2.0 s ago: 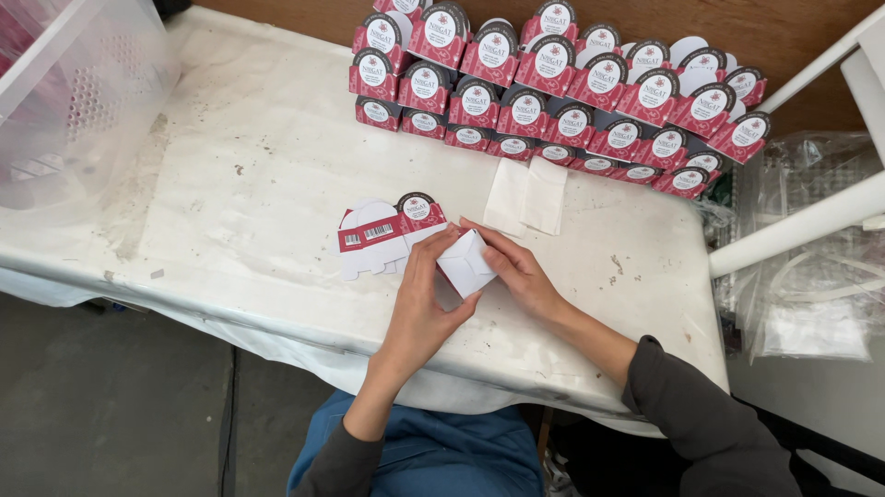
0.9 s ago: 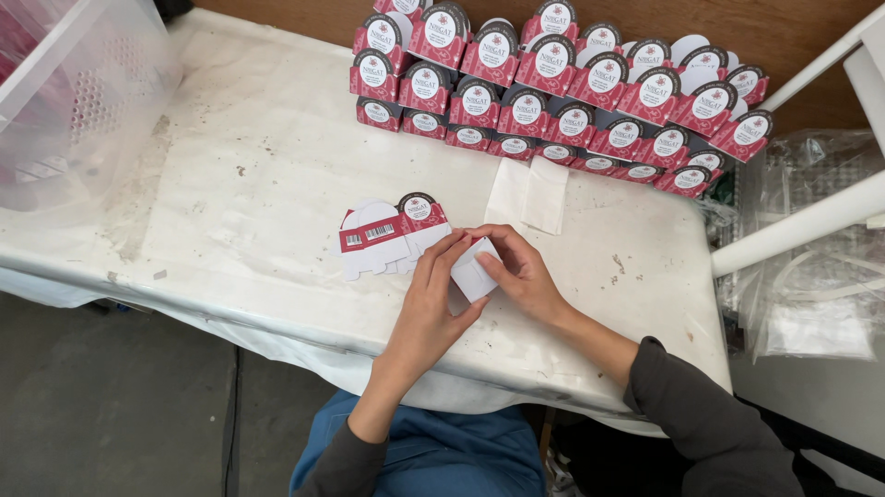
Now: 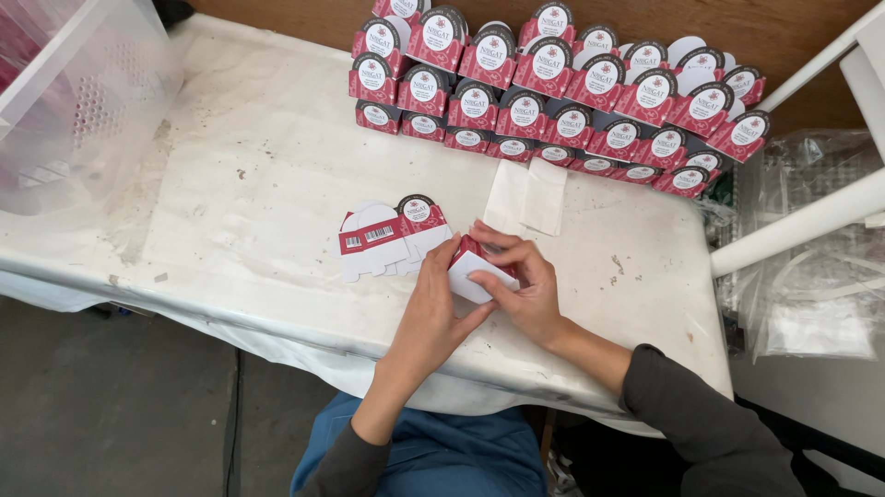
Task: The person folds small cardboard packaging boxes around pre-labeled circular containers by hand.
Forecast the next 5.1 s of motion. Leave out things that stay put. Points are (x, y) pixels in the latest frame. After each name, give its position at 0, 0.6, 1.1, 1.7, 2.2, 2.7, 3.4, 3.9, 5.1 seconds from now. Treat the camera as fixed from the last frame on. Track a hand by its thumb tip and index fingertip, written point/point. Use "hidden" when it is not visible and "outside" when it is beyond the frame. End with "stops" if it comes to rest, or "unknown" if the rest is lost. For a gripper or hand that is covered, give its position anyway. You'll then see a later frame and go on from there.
red and white nougat box: (478, 271) (475, 251) (469, 249) (500, 255) (678, 212) (681, 206) (680, 208) (682, 210) (673, 211)
left hand: (498, 305)/(458, 240) (464, 278)/(452, 242) (460, 278)/(448, 257) (488, 294)/(484, 245) (494, 301)/(494, 269) (496, 299)/(498, 269) (497, 300)/(499, 270) (496, 300)/(498, 270) (401, 272)/(359, 220)
right hand: (469, 278)/(481, 260) (463, 281)/(488, 238) (475, 268)/(482, 235) (525, 268)/(523, 260) (695, 230)/(698, 227) (702, 225)/(703, 219) (702, 230)/(701, 216) (720, 237)/(712, 209) (413, 270)/(415, 192)

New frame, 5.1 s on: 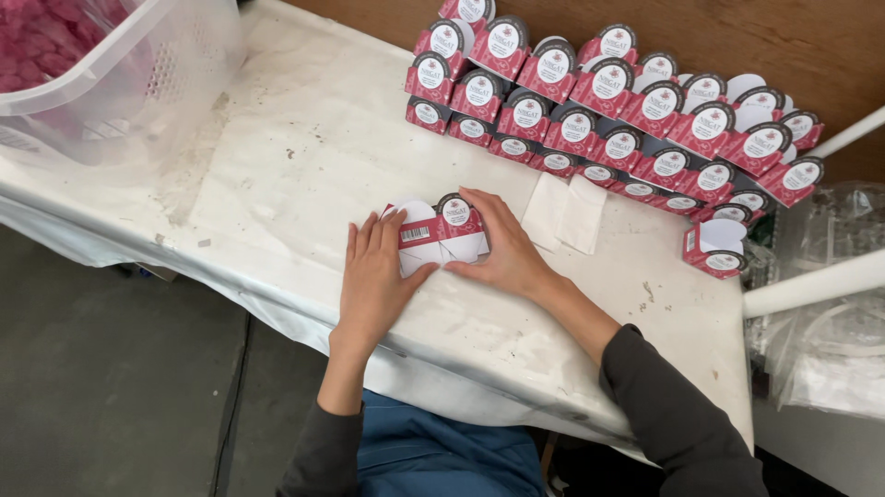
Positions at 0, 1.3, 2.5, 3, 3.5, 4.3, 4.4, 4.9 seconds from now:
red and white nougat box: (434, 231) (528, 245) (516, 228) (525, 225) (527, 219) (514, 228) stops
left hand: (437, 269)/(403, 213) (522, 285)/(502, 239) (509, 220)/(506, 218) (512, 224)/(507, 217) (526, 226)/(512, 193) (508, 226)/(506, 223) (509, 223)/(509, 219) (512, 207)/(512, 214)
right hand: (448, 269)/(461, 193) (561, 234)/(542, 221) (531, 232)/(538, 211) (537, 228)/(551, 241) (542, 227)/(539, 218) (548, 222)/(540, 214) (547, 222)/(538, 217) (512, 250)/(536, 208)

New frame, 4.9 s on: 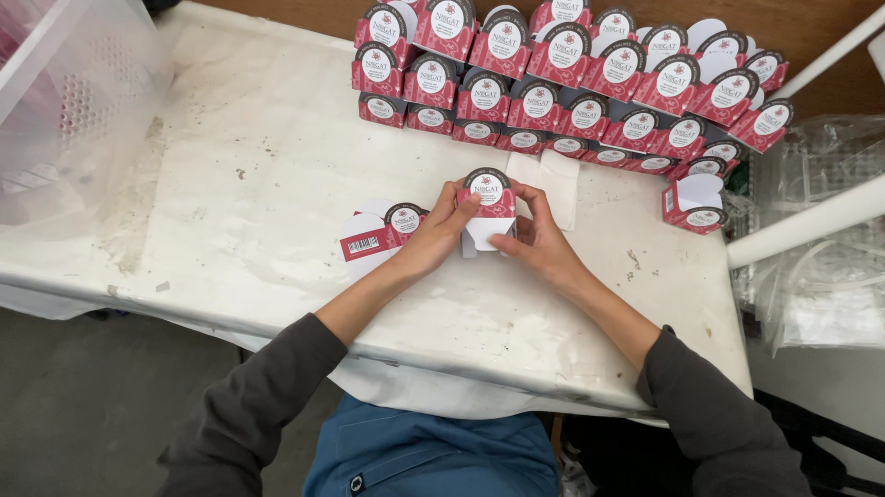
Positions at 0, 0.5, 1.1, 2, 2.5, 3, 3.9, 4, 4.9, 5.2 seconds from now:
left hand: (481, 198)/(482, 203) (484, 191)/(475, 192) (484, 191)/(498, 199) (501, 224)/(478, 205) (499, 216)/(491, 205) (491, 209)/(486, 197) (497, 218)/(490, 192) (494, 220)/(489, 196) (496, 221)/(483, 206) (478, 206)/(482, 197)
right hand: (488, 240)/(507, 191) (480, 264)/(498, 213) (482, 243)/(500, 206) (520, 224)/(500, 188) (504, 217)/(503, 184) (511, 214)/(515, 200) (509, 219)/(511, 195) (506, 221)/(514, 186) (490, 239)/(510, 201) (528, 220)/(510, 193)

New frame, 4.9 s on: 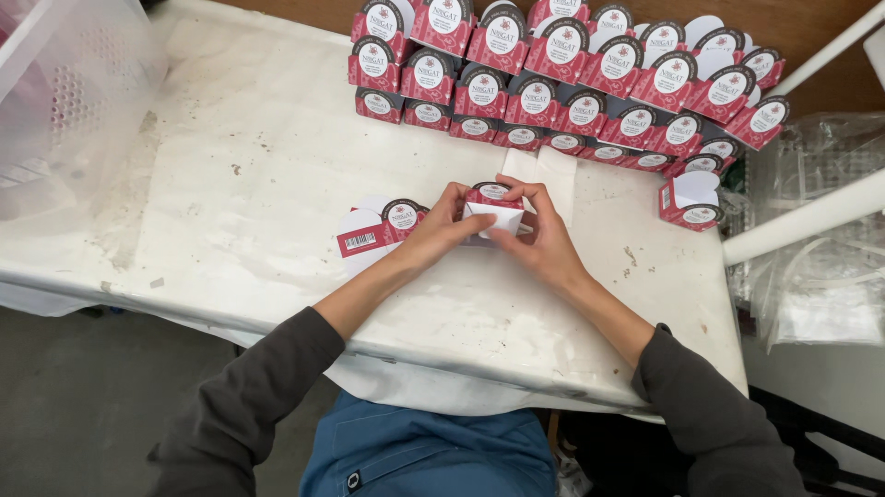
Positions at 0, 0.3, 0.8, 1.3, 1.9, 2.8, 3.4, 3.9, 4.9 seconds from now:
left hand: (492, 218)/(480, 203) (474, 203)/(479, 194) (484, 215)/(473, 185) (477, 208)/(489, 201) (476, 204)/(482, 188) (487, 219)/(479, 187) (474, 221)/(499, 188) (477, 221)/(494, 182) (482, 239)/(507, 204)
right hand: (486, 235)/(507, 198) (524, 217)/(507, 190) (517, 203)/(514, 194) (537, 191)/(525, 186) (493, 232)/(520, 200) (502, 214)/(507, 189) (507, 222)/(501, 192) (536, 213)/(513, 171) (508, 239)/(530, 217)

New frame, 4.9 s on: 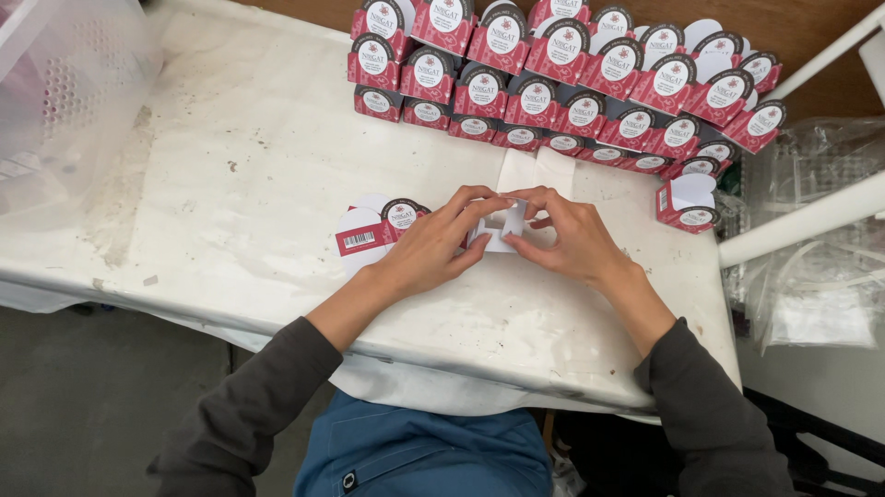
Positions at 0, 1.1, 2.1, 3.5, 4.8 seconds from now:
red and white nougat box: (498, 224) (495, 217) (491, 219) (494, 205) (493, 221)
left hand: (484, 239)/(509, 204) (484, 236)/(506, 195) (485, 228)/(482, 195) (495, 235)/(483, 174) (491, 248)/(498, 193)
right hand: (509, 240)/(531, 217) (516, 217)/(502, 215) (494, 230)/(497, 203) (512, 212)/(506, 184) (493, 230)/(512, 212)

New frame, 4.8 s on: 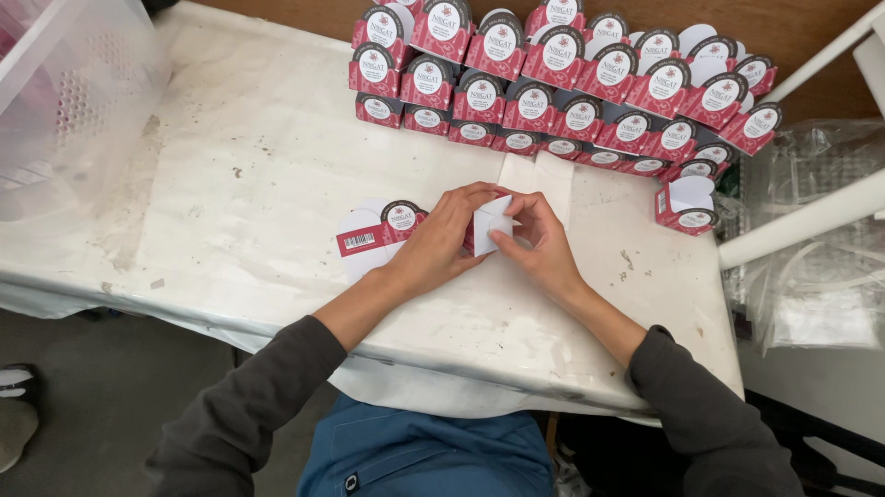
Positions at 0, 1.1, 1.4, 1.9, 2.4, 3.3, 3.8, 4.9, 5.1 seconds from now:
red and white nougat box: (492, 225) (490, 221) (490, 222) (493, 224) (504, 219) (485, 205) (465, 189) (483, 182) (482, 182)
left hand: (490, 252)/(496, 198) (497, 241)/(497, 190) (502, 247)/(497, 193) (503, 250)/(499, 195) (501, 253)/(500, 193) (473, 197)/(472, 163) (441, 183)/(449, 149) (472, 197)/(452, 207) (469, 197)/(448, 207)
right hand: (493, 234)/(511, 216) (512, 217)/(511, 208) (513, 212)/(500, 188) (511, 210)/(504, 182) (500, 237)/(508, 193) (492, 212)/(501, 189) (483, 209)/(502, 191) (503, 199)/(506, 170) (504, 199)/(496, 176)

